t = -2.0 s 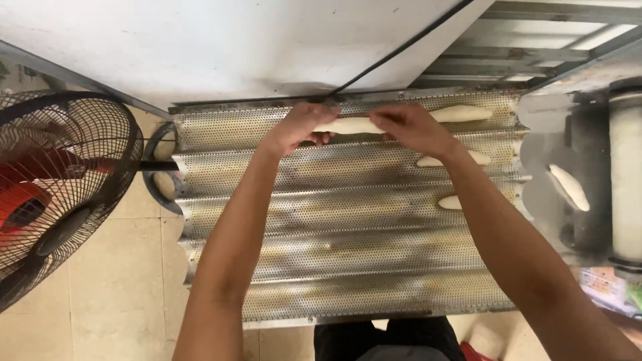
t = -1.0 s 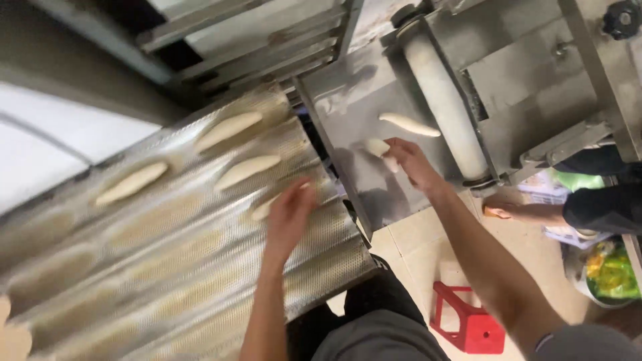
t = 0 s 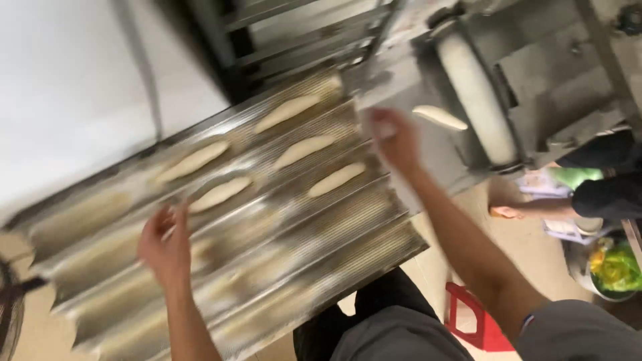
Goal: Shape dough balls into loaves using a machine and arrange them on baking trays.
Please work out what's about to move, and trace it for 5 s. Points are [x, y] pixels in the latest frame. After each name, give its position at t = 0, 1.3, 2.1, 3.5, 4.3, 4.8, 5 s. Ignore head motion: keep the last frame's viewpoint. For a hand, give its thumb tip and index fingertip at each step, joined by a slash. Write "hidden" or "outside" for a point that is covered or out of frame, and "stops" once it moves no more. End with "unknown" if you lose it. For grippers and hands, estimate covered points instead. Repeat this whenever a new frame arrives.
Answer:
shaped dough loaf: [439, 117] [267, 203] [261, 207] stops
shaped dough loaf: hidden [448, 136] [466, 142] [363, 200] stops
shaped dough loaf: hidden hidden hidden [449, 119] [370, 191] [265, 241] [281, 240]
left hand: [187, 207]/[179, 208] [241, 204]/[237, 206] [416, 172]/[403, 160] [325, 188]/[328, 199] [352, 195]/[347, 182] [251, 229]/[243, 229] [240, 226]/[236, 230]
right hand: [372, 130]/[372, 117] [297, 203]/[288, 183] [461, 148]/[454, 142] [447, 164]/[446, 154] [391, 200]/[377, 184] [291, 236]/[280, 220] [349, 197]/[343, 185]

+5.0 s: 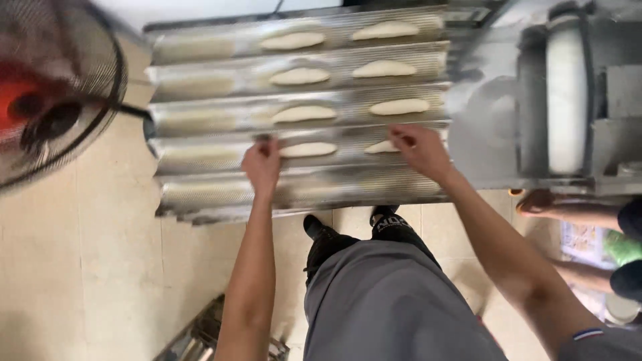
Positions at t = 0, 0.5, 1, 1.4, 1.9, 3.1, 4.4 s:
shaped dough loaf: hidden hidden [505, 120] [498, 118] [444, 165] [413, 194] [413, 194]
left hand: [276, 143]/[269, 148] [252, 167]/[259, 175] [307, 179]/[299, 193] [308, 174]/[300, 186] [426, 155]/[422, 155] [333, 176]/[328, 197] [370, 99]/[374, 101]
right hand: [392, 139]/[389, 127] [473, 166]/[467, 159] [471, 148]/[465, 141] [502, 129]/[506, 122] [454, 179]/[442, 161] [477, 157]/[471, 151] [431, 110]/[429, 94]

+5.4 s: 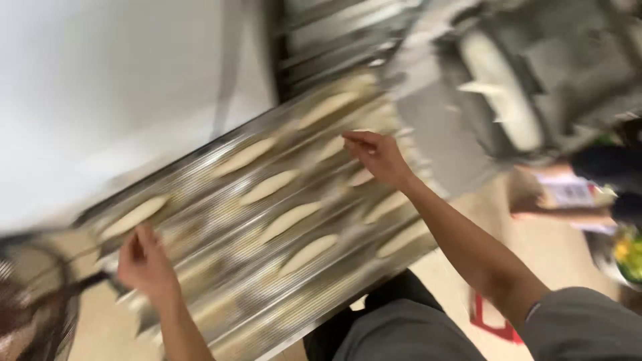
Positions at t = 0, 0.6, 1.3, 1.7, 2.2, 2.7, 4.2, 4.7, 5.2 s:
shaped dough loaf: [483, 92] [444, 102] [166, 248] [180, 248] stops
shaped dough loaf: hidden hidden hidden hidden hidden [442, 113] [197, 276] stops
left hand: [144, 228]/[151, 231] [366, 166]/[366, 163] [169, 227]/[172, 223] [141, 244]/[124, 249] [291, 229]/[304, 223] [389, 185]/[395, 187] outside unknown
right hand: [348, 147]/[343, 134] [443, 108]/[441, 102] [200, 237]/[189, 221] [241, 197]/[228, 188] [446, 152]/[443, 144] [440, 125]/[444, 112] [349, 167]/[343, 156] [451, 151]/[445, 144] [434, 143]/[429, 134]

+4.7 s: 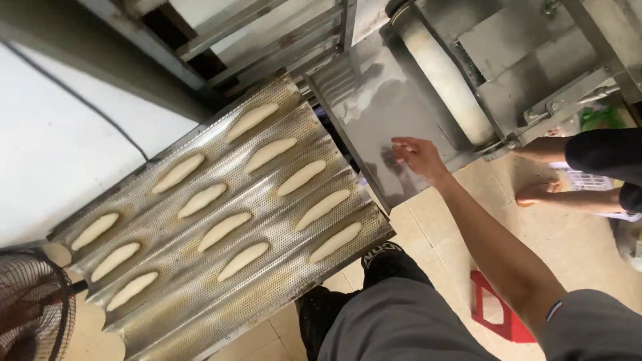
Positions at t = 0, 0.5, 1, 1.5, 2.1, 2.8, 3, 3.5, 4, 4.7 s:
shaped dough loaf: hidden [407, 103] [410, 105] [213, 246] [146, 302] stops
shaped dough loaf: hidden hidden hidden hidden hidden [409, 103] [409, 100] [324, 164] [171, 303] [159, 337]
right hand: [394, 146]/[390, 139] [382, 139]/[380, 129] [405, 110]/[407, 101] [230, 244]/[226, 228] [218, 236]/[219, 225] [404, 137]/[402, 133] [412, 112]/[419, 98] [349, 160]/[339, 153] [188, 302]/[183, 287] [334, 169]/[332, 161]

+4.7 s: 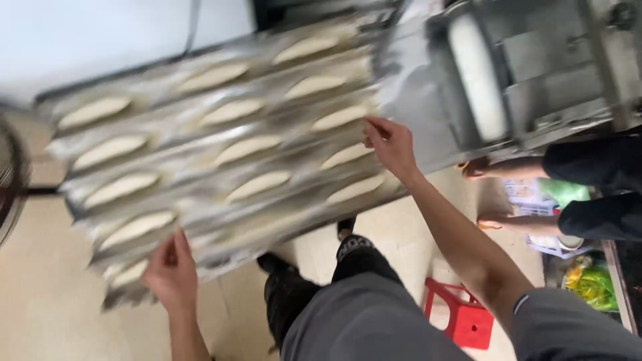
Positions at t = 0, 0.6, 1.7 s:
left hand: [179, 232]/[179, 233] [364, 175]/[356, 183] [353, 154]/[340, 139]
right hand: [366, 127]/[362, 121] [415, 138]/[409, 136] [398, 135]/[383, 125]

